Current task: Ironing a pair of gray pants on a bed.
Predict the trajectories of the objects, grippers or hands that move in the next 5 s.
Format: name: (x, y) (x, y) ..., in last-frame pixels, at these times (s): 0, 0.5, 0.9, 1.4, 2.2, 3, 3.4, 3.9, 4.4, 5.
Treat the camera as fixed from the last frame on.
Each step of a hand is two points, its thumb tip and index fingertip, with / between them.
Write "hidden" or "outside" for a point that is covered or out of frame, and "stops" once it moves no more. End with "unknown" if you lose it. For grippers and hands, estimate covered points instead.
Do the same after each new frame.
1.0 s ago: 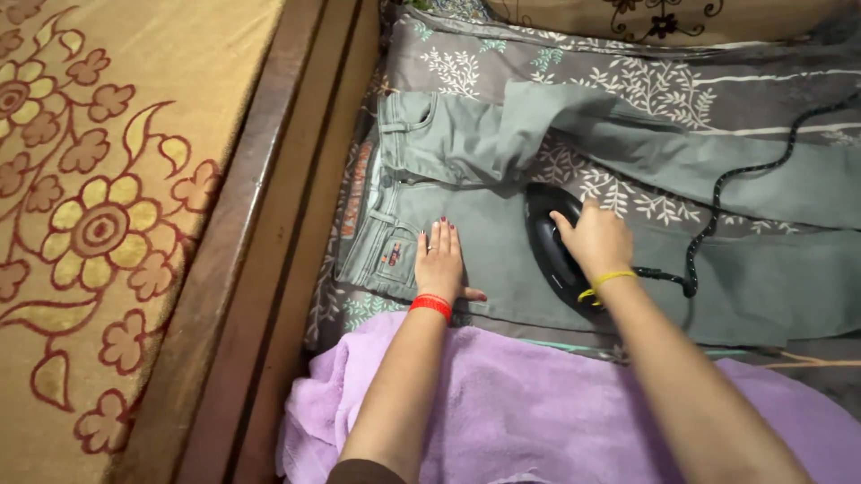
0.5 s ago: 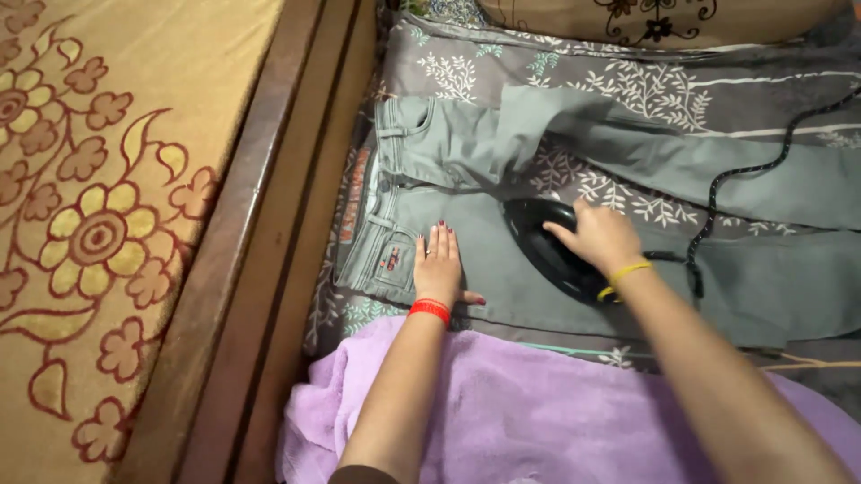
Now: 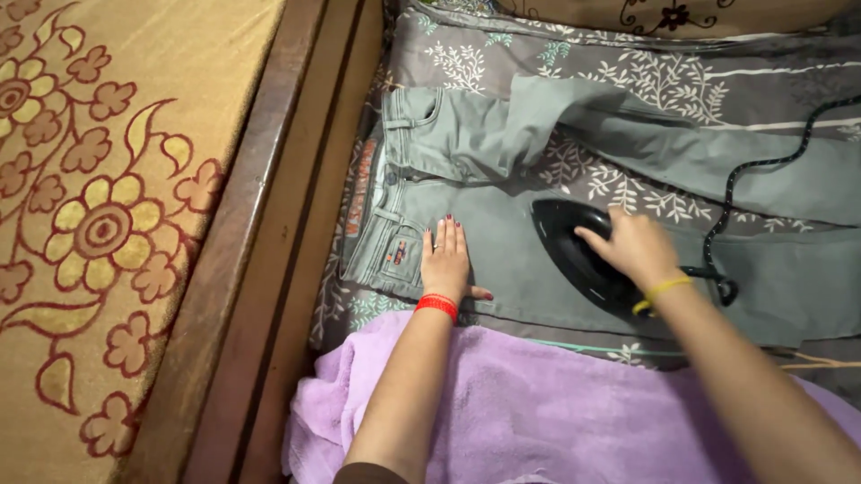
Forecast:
black clothes iron: (587, 255) (592, 246) (638, 266) (639, 263) (580, 260) (539, 290) (490, 290) (577, 302) (529, 304) (490, 295)
left hand: (488, 303)/(455, 222) (488, 302)/(455, 221) (489, 300)/(456, 220) (488, 301)/(456, 220) (456, 256)/(452, 235) (423, 259)/(412, 258) (391, 250)/(385, 243) (376, 255)/(364, 237) (359, 262)/(344, 270) (363, 258)/(358, 273)
right hand: (579, 231)/(614, 226) (587, 215)/(626, 215) (639, 229)/(676, 241) (632, 234)/(670, 240) (589, 244)/(605, 228) (552, 285)/(556, 268) (505, 283)/(506, 266) (604, 298)/(597, 274) (542, 300)/(546, 282) (501, 296)/(507, 277)

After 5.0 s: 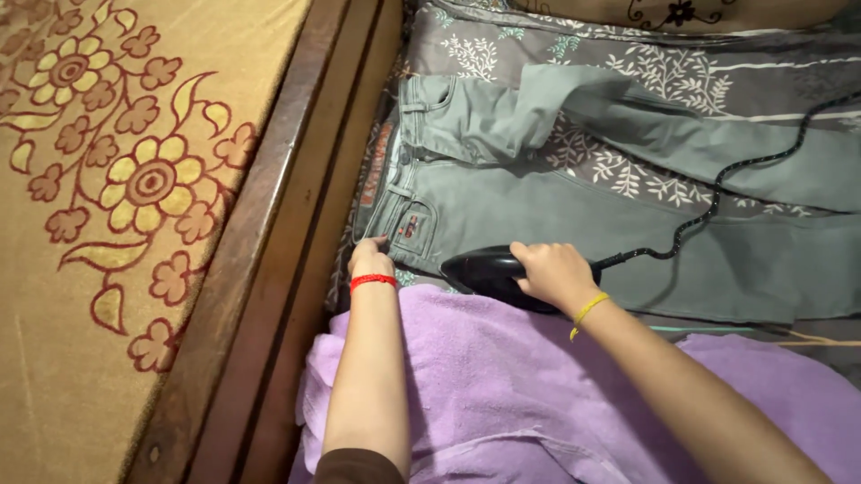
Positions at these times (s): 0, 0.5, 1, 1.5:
black clothes iron: (506, 276) (480, 267) (453, 264) (449, 266)
left hand: (383, 239)/(378, 254) (373, 256)/(369, 271) (349, 290)/(346, 303) (366, 244)/(363, 257)
right hand: (517, 276)/(523, 259) (469, 261)/(500, 244) (438, 263)/(466, 245) (434, 271)/(462, 250)

